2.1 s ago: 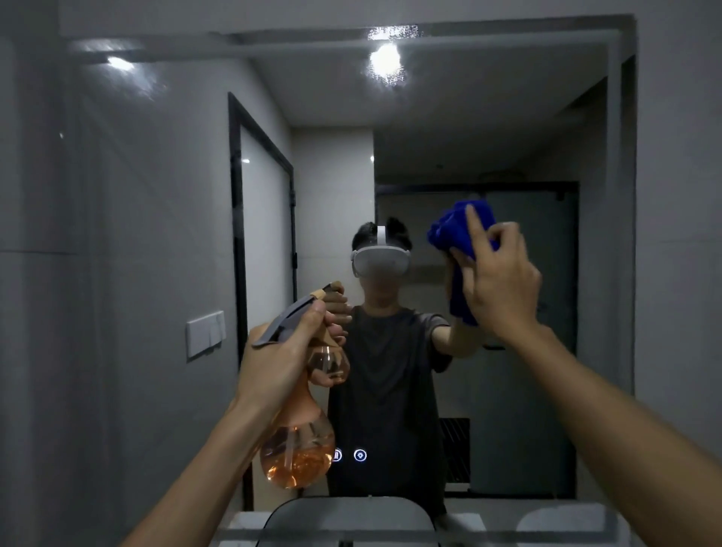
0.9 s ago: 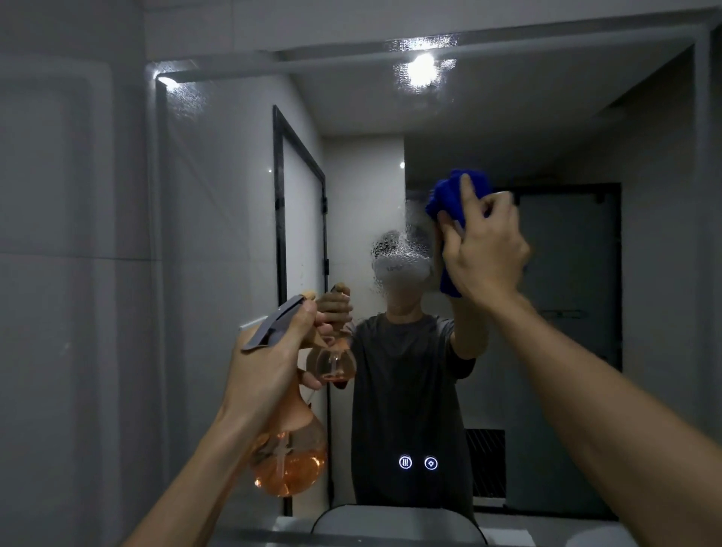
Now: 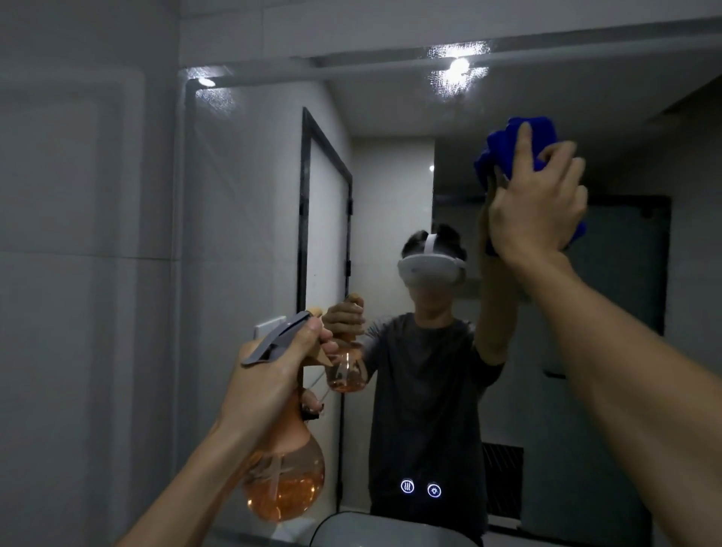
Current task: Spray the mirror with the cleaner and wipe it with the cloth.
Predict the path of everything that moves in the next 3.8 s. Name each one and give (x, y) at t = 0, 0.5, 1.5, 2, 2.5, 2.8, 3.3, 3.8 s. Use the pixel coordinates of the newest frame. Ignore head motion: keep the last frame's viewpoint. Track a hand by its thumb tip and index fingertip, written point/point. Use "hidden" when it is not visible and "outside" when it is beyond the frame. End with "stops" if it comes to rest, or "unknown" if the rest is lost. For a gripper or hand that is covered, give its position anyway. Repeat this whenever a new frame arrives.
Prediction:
orange spray bottle: (285, 431) (258, 417) (206, 434) (190, 441) (119, 417) (114, 431) (83, 452) (77, 457)
blue cloth: (528, 158) (388, 345) (373, 320) (371, 315) (266, 263) (272, 337) (265, 229) (276, 342)
left hand: (318, 320)/(332, 335) (288, 312)/(304, 321) (240, 329)/(253, 327) (215, 333)/(231, 352) (134, 305)/(158, 318) (136, 318)/(158, 329) (123, 340)/(142, 348) (120, 344)/(136, 354)
right hand: (507, 180)/(535, 128) (401, 364)/(372, 328) (384, 337)/(365, 297) (381, 330)/(365, 293) (268, 294)/(261, 245) (287, 362)/(254, 322) (271, 254)/(259, 208) (289, 363)/(262, 323)

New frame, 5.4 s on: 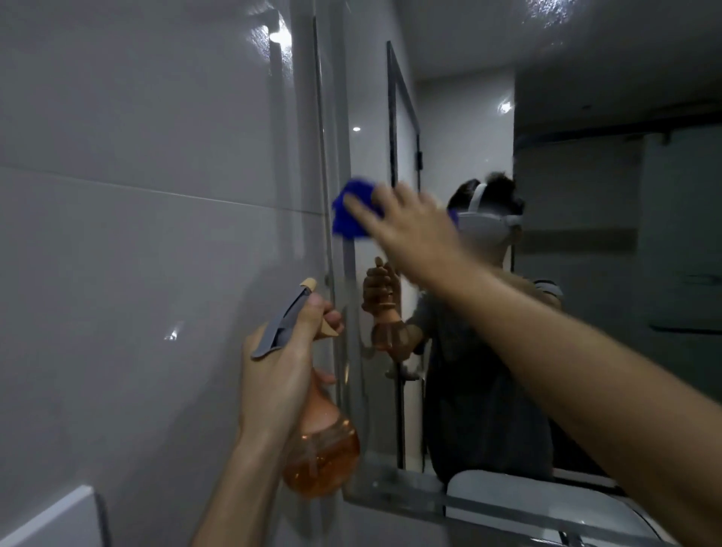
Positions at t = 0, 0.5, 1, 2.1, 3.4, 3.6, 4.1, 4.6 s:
orange spray bottle: (316, 408) (322, 406) (434, 479) outside outside outside outside outside
blue cloth: (363, 211) (369, 350) (564, 252) outside outside outside outside outside
left hand: (310, 291)/(331, 304) (318, 293)/(332, 305) (438, 341)/(447, 352) outside outside outside outside outside
right hand: (376, 248)/(347, 199) (379, 381)/(342, 342) (568, 283)/(563, 223) outside outside outside outside outside

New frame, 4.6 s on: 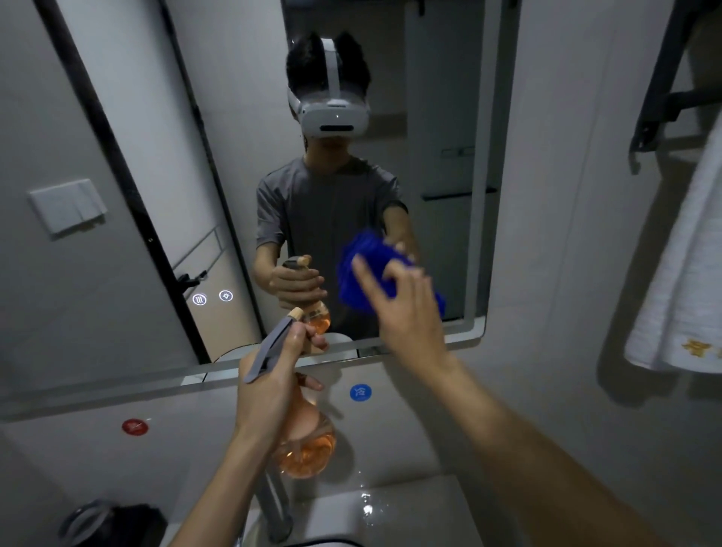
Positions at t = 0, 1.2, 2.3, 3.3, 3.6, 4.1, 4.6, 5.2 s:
orange spray bottle: (301, 413) (185, 445) (152, 444) (126, 486) (112, 486) (36, 478) (66, 465) (74, 450)
blue cloth: (376, 274) (317, 235) (307, 357) (258, 346) (273, 339) (171, 358) (254, 338) (340, 237)
left hand: (300, 326)/(320, 333) (194, 343)/(217, 346) (162, 347)/(184, 350) (149, 385)/(170, 387) (131, 385)/(154, 399) (48, 379)/(75, 368) (74, 369)/(107, 369) (71, 359)/(111, 355)
right hand: (383, 301)/(366, 257) (322, 268)/(316, 210) (326, 376)/(283, 348) (272, 393)/(240, 332) (288, 378)/(258, 321) (161, 422)/(131, 374) (268, 376)/(233, 324) (356, 274)/(345, 213)

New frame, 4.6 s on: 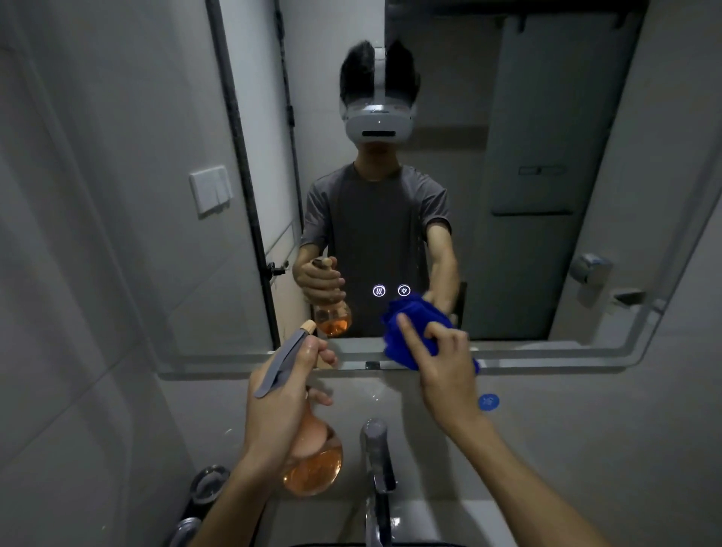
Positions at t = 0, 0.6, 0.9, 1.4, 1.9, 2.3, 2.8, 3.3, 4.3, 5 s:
orange spray bottle: (308, 429) (326, 417) (312, 417) (323, 417) (319, 428) (300, 436) (263, 446) (215, 459) (159, 442) (162, 441)
blue cloth: (417, 334) (540, 247) (389, 209) (498, 212) (365, 285) (387, 346) (369, 362) (349, 369) (282, 378) (267, 337)
left hand: (313, 342)/(327, 346) (326, 333)/(341, 333) (306, 329)/(323, 329) (318, 329)/(338, 330) (324, 340)/(337, 342) (308, 346)/(323, 349) (274, 359)/(286, 352) (224, 363)/(243, 374) (166, 353)/(188, 354) (169, 351)/(190, 355)
right hand: (422, 372)/(407, 318) (548, 285)/(558, 224) (403, 245)/(385, 183) (512, 249)/(513, 179) (361, 323)/(345, 268) (384, 389)/(366, 334) (376, 413)/(352, 348) (358, 426)/(332, 356) (283, 399)/(252, 370) (273, 358)/(240, 326)

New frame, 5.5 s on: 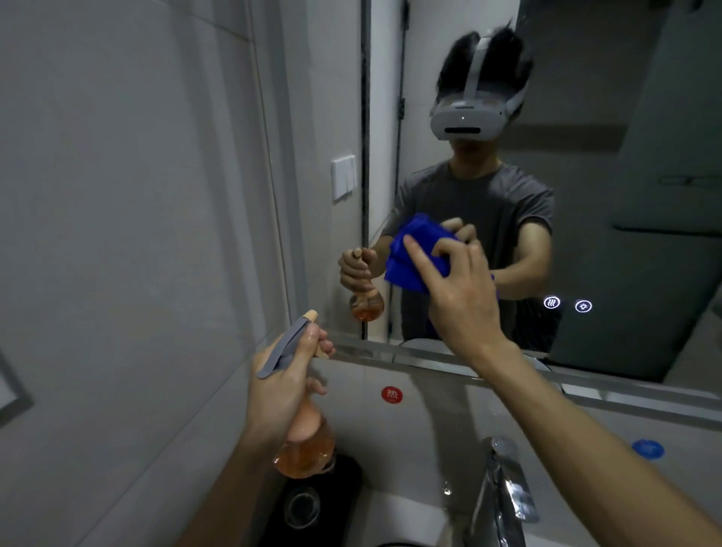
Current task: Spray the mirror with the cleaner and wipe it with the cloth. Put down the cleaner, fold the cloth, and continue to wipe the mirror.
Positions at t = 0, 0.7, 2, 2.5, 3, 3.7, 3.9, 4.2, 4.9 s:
orange spray bottle: (305, 413) (268, 415) (262, 414) (412, 447) (669, 528) outside outside outside outside
blue cloth: (422, 255) (381, 171) (329, 324) (521, 351) outside outside outside outside outside
left hand: (314, 326)/(324, 325) (269, 327)/(280, 322) (260, 329)/(273, 327) (428, 358)/(437, 359) (688, 414)/(707, 426) outside outside outside outside
right hand: (433, 278)/(420, 232) (386, 197)/(385, 141) (327, 344)/(306, 313) (532, 378)/(519, 332) outside outside outside outside outside

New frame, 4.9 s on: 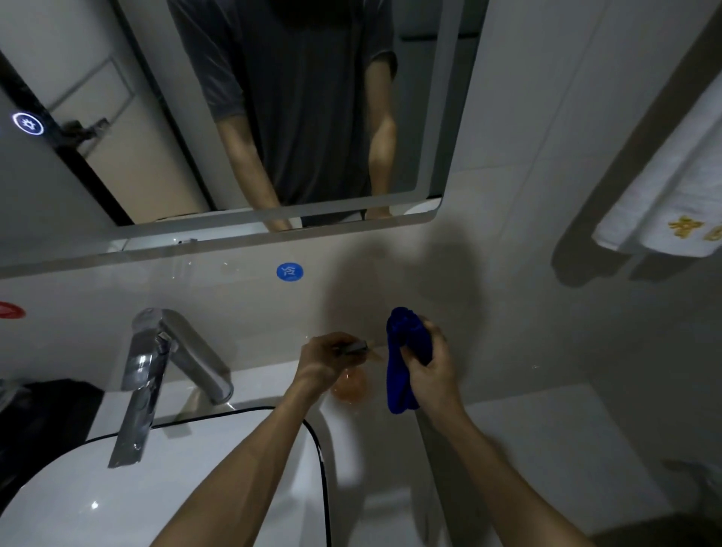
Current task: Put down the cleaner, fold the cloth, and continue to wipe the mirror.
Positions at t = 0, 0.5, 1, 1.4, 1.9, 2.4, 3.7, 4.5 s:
blue cloth: (406, 358) (414, 357) (401, 345) (324, 353) (207, 354) (145, 289) outside outside
left hand: (361, 362)/(359, 348) (362, 365)/(363, 356) (354, 337)/(357, 324) (308, 336)/(324, 325) (147, 336)/(114, 270) (13, 403)/(90, 235) outside outside
right hand: (401, 346)/(414, 319) (410, 347)/(421, 321) (396, 333)/(412, 305) (321, 340)/(343, 299) (285, 312)/(266, 288) (236, 319)/(188, 225) outside outside

